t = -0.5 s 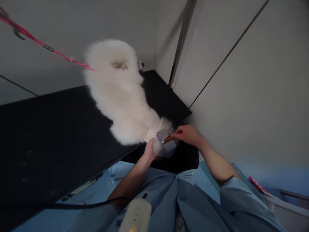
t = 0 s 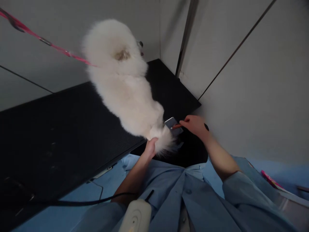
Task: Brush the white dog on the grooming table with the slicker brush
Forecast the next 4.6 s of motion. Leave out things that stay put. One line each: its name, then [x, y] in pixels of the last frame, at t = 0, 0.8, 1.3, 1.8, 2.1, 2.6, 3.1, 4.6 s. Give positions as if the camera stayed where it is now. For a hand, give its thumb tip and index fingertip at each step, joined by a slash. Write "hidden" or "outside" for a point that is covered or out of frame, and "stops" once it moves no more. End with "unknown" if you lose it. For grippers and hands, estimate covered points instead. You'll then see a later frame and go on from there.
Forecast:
slicker brush with wooden handle: [174, 126] [173, 124] [148, 126] [141, 105] [148, 122] [183, 143] [153, 124] [142, 96]
fluffy white dog: [126, 87] [125, 88] [132, 91] [132, 89] [131, 90] [132, 90] hidden [127, 96]
left hand: [158, 139]/[157, 135] [157, 141]/[158, 138] [157, 145]/[155, 145] [159, 146]/[158, 146] [129, 134]/[130, 136] [155, 134]/[156, 133] unknown
right hand: [178, 123]/[181, 125] [177, 117]/[180, 121] [152, 129]/[154, 136] [142, 118]/[144, 124] [149, 136]/[152, 140] [184, 153]/[184, 149] [162, 130]/[162, 129] [150, 89]/[154, 89]

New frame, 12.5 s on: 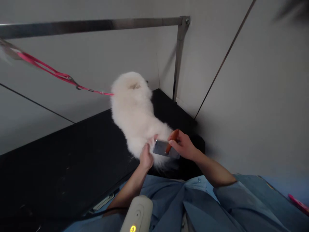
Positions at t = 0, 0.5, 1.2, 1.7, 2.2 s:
slicker brush with wooden handle: [166, 148] [178, 136] [188, 143] [188, 139] [152, 141]
left hand: [146, 141]/[156, 137] [158, 133]/[163, 135] [155, 148]/[155, 148] [156, 142]/[157, 141] [156, 153]/[148, 164]
right hand: [176, 129]/[177, 128] [180, 133]/[181, 132] [191, 138]/[193, 138] [191, 136]/[193, 137] [159, 131]/[161, 130]

